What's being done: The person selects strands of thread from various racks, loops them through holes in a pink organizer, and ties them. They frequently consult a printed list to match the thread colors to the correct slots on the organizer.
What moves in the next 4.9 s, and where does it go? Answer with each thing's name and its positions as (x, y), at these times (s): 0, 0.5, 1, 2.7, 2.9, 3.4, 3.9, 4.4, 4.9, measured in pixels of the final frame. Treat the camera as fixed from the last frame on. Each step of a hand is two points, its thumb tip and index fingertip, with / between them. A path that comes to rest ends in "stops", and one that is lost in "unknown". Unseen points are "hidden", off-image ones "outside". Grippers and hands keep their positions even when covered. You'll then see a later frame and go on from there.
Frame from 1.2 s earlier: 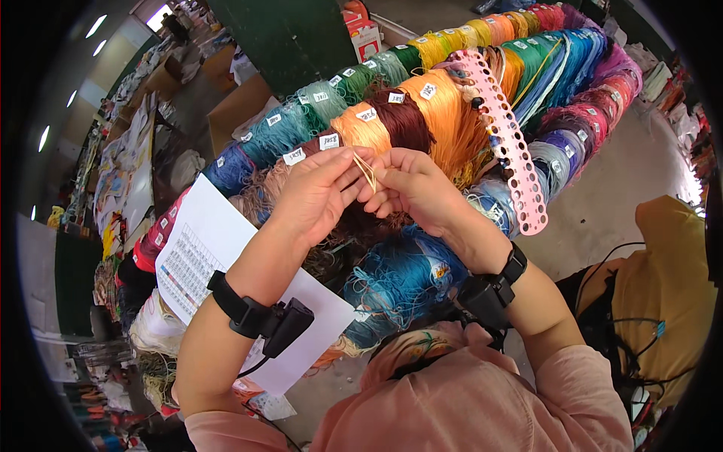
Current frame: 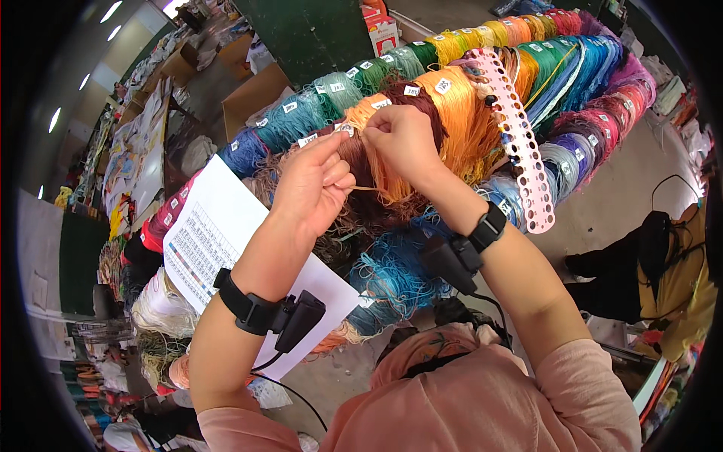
bunch of peach thread strands: (364, 156) (348, 181) outside (477, 161) (573, 54) (508, 156) (512, 170) (509, 163) (506, 173)
left hand: (338, 134)/(346, 135) (354, 139)/(369, 147) outside (434, 370)/(442, 363) (481, 280)/(481, 269) (537, 191)/(531, 193) (549, 183)/(548, 182) (544, 181)/(544, 179) (521, 183)/(520, 181)
right hand: (373, 130)/(377, 131) (370, 181)/(366, 181) (393, 175)/(383, 152) unknown

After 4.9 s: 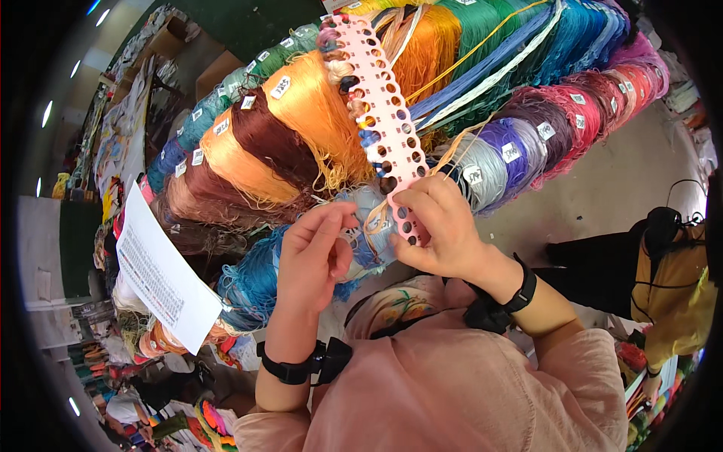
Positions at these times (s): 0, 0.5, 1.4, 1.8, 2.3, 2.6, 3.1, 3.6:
pink thread organizer with holes: (385, 121) (385, 123) (386, 134) (389, 134) (394, 140) (385, 138) (423, 140) (398, 157)
bunch of peach thread strands: (443, 159) (438, 171) (414, 195) (404, 217) (365, 236) (296, 294) (358, 298) (358, 298)
left hand: (341, 214)/(351, 207) (361, 232)/(372, 226) (391, 221)/(400, 208) (378, 229)/(397, 215) (295, 266)/(310, 276) (182, 368)/(186, 365) (163, 357)/(159, 348) (167, 332)/(157, 321)
right hand: (405, 235)/(404, 201) (403, 237)/(405, 201) (414, 231)/(408, 227) (418, 219)/(409, 214) (403, 234)/(399, 191) (396, 233)/(391, 190) (437, 198)/(448, 152) (406, 200)/(416, 158)

